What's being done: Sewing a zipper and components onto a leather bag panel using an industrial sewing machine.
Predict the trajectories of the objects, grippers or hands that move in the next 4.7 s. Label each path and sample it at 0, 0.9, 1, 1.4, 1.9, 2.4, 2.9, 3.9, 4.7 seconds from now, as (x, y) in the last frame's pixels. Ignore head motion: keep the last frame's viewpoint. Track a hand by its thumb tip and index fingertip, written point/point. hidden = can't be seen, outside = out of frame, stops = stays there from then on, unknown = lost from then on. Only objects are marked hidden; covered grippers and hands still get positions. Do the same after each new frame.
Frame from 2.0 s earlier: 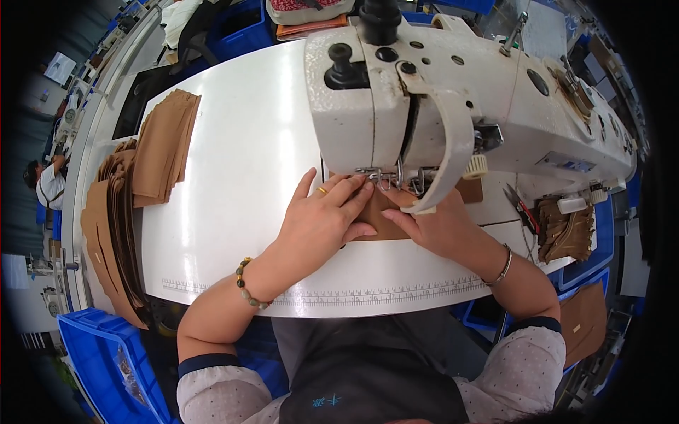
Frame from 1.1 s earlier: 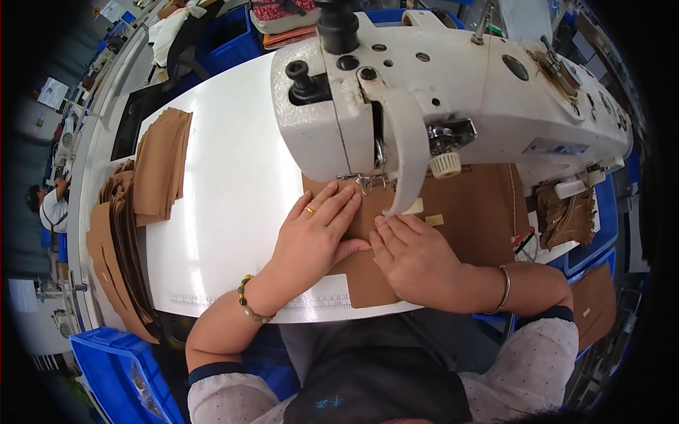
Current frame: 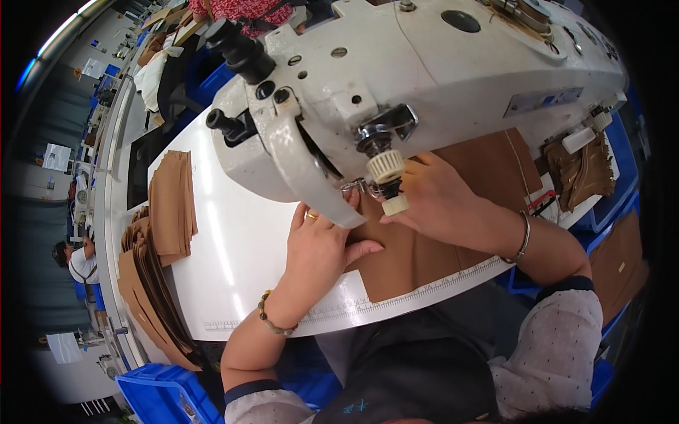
brown bag panel with sewn zipper: (430, 217) (433, 214) (435, 214) (434, 216) (434, 190) (429, 184) (433, 183) (425, 205) (410, 295)
red-handled thread snips: (540, 200) (540, 200) (540, 200) (540, 200) (540, 200) (540, 200) (540, 200) (546, 211) (395, 221)
left hand: (379, 251)/(348, 204) (376, 249)/(348, 201) (377, 249)/(349, 200) (378, 250)/(348, 201) (363, 231)/(353, 188) (355, 206)/(354, 175) (353, 213)/(353, 179) (374, 260)/(379, 224) (377, 334)/(390, 310)
right hand: (388, 226)/(380, 195) (421, 143)/(415, 131) (424, 142)/(415, 130) (401, 177)/(417, 166) (357, 298)/(338, 246) (267, 273)/(322, 173) (270, 272)/(282, 224) (556, 216)/(555, 206) (418, 219)/(406, 208)

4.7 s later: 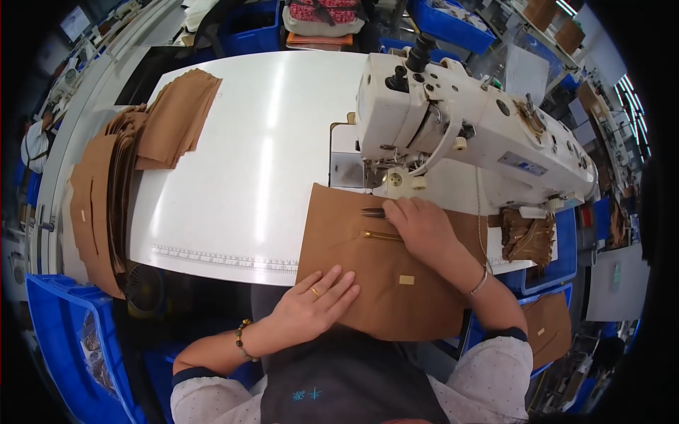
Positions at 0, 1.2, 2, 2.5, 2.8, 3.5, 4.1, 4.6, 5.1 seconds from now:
brown bag panel with sewn zipper: (390, 265) (379, 284) (380, 288) (566, 265) (543, 333) (548, 324) stops
red-handled thread snips: (382, 213) (499, 251) stops
brown zipper with gold teeth: hidden hidden hidden hidden hidden (524, 232) (525, 246) (402, 252) (366, 248)
left hand: (333, 306)/(355, 285) (308, 315)/(329, 302) (301, 310)/(323, 300) (265, 264)/(279, 246) (283, 247)/(293, 215) (330, 161)/(331, 142) (346, 170)/(350, 158) (331, 173)/(328, 161) (349, 193)/(354, 169)
right hand: (398, 219)/(394, 207) (443, 238)/(461, 204) (396, 258)/(416, 236) (563, 310)/(566, 306) (555, 347)/(561, 356) (531, 231)/(532, 240) (535, 233)/(535, 223) (411, 238)/(398, 223) (388, 229)/(381, 217)

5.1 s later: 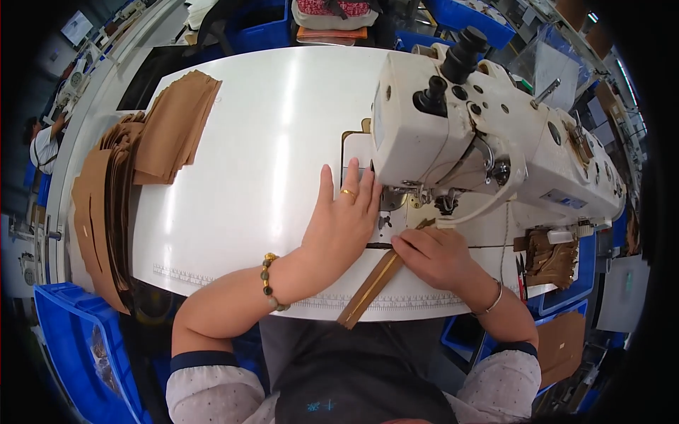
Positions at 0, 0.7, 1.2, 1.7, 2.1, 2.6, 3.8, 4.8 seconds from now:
brown zipper with gold teeth: (380, 276) (392, 278) (392, 276) (375, 266) (382, 282) (380, 294) (408, 267) (408, 271)
small brown rectangular pocket lining: (174, 125) (180, 121) (211, 130) (298, 267) (288, 278) (333, 280) (375, 271) (379, 275)
left hand: (363, 211)/(369, 184) (185, 130)/(181, 128) (184, 142)/(194, 138) (288, 266)/(300, 247) (291, 281)/(297, 254) (299, 275)/(296, 256) (342, 248)/(358, 217) (363, 256)/(374, 218)
right hand: (404, 254)/(397, 242) (391, 259)/(386, 251) (394, 249)/(388, 242) (394, 242)/(396, 236) (393, 259)/(389, 249) (386, 275)/(368, 257) (403, 237)/(383, 219) (402, 243)/(384, 222)

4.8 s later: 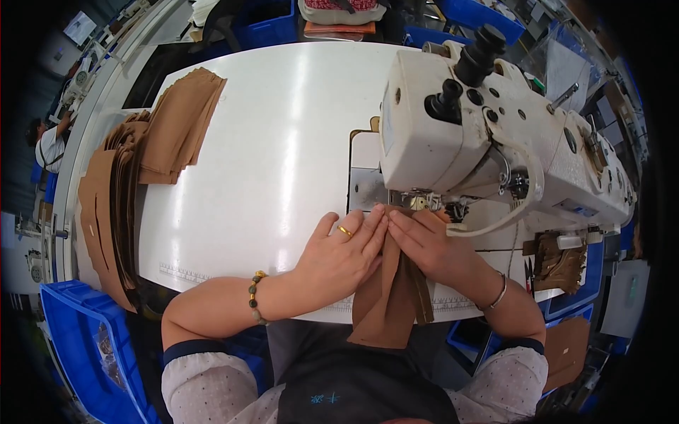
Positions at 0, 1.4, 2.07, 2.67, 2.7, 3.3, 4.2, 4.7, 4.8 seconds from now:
brown zipper with gold teeth: (416, 273) (417, 255) (419, 257) (402, 261) (402, 260) (400, 266) (398, 266) stops
small brown rectangular pocket lining: (386, 278) (402, 251) (409, 255) (411, 261) (411, 260) (409, 263) stops
left hand: (371, 258)/(382, 219) (361, 335)/(374, 313) (384, 281)/(393, 248) (389, 270)/(392, 209) (388, 269)/(390, 209) (372, 272)/(388, 222) (376, 278)/(387, 219) (381, 270)/(384, 212) (380, 270)/(384, 212)
right hand: (410, 245)/(393, 223) (399, 318)/(389, 298) (389, 341)/(388, 321) (409, 263)/(403, 247) (407, 263)/(398, 247) (407, 246)/(397, 224) (412, 262)/(398, 230) (414, 266)/(398, 223) (413, 266)/(398, 222)

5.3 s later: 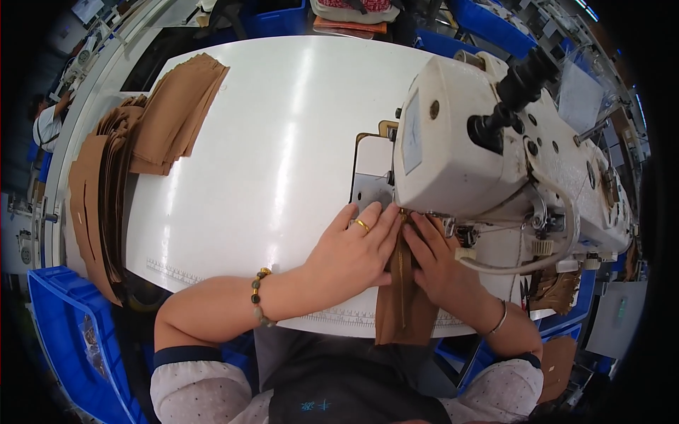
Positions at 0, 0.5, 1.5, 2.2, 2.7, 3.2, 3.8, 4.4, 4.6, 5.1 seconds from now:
small brown rectangular pocket lining: (408, 278) (410, 276) (416, 267) (417, 269) (416, 274) (414, 274) (416, 274) (414, 275) (416, 273) (424, 328)
brown bag panel with zipper slot: (88, 212) (88, 212) (88, 212) (88, 212) (88, 212) (88, 212) (88, 212) (83, 220) (118, 226) (355, 308)
left hand: (383, 278)/(392, 219) (380, 277)/(392, 218) (368, 323)/(385, 306) (368, 330)/(384, 310) (366, 332)/(386, 318) (370, 339)/(386, 323) (153, 247)/(132, 229) (84, 231)/(77, 212) (144, 253)/(132, 206) (382, 366)/(411, 313)
right hand: (417, 274)/(407, 228) (413, 267)/(403, 224) (384, 337)/(378, 332) (389, 338)/(399, 328) (387, 281)/(394, 228) (388, 292)/(394, 233) (393, 293)/(399, 230) (392, 292)/(399, 231) (388, 295)/(398, 231) (400, 267)/(400, 231)

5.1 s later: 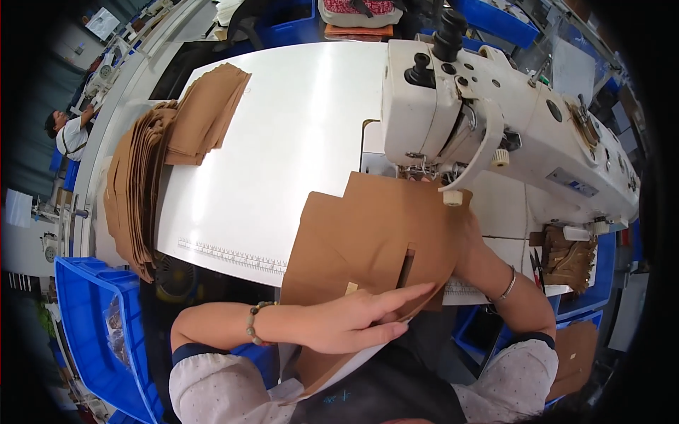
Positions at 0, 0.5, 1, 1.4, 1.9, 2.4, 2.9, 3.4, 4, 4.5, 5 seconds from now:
small brown rectangular pocket lining: (435, 297) (437, 295) (438, 294) (440, 293) hidden hidden hidden hidden hidden (447, 276) (442, 279)
brown bag panel with zipper slot: (366, 270) (368, 285) (367, 281) (367, 266) (369, 238) stops
left hand: (392, 327)/(419, 275) (394, 243)/(401, 201) (385, 230)/(398, 194) (383, 205)/(393, 176) (385, 173)/(389, 148) (383, 226)/(398, 192) (380, 225)/(398, 193) (381, 221)/(396, 193) (389, 218)/(398, 195) (390, 220)/(398, 195) (395, 225)/(400, 192)
right hand: (409, 238)/(407, 203) (402, 254)/(405, 209) (402, 258)/(406, 210) (401, 258)/(407, 216) (401, 258)/(407, 218) (403, 260)/(406, 215) (413, 249)/(404, 217) (416, 248)/(408, 217) (422, 248)/(406, 211) (435, 246)/(423, 219) (441, 235)/(449, 214)

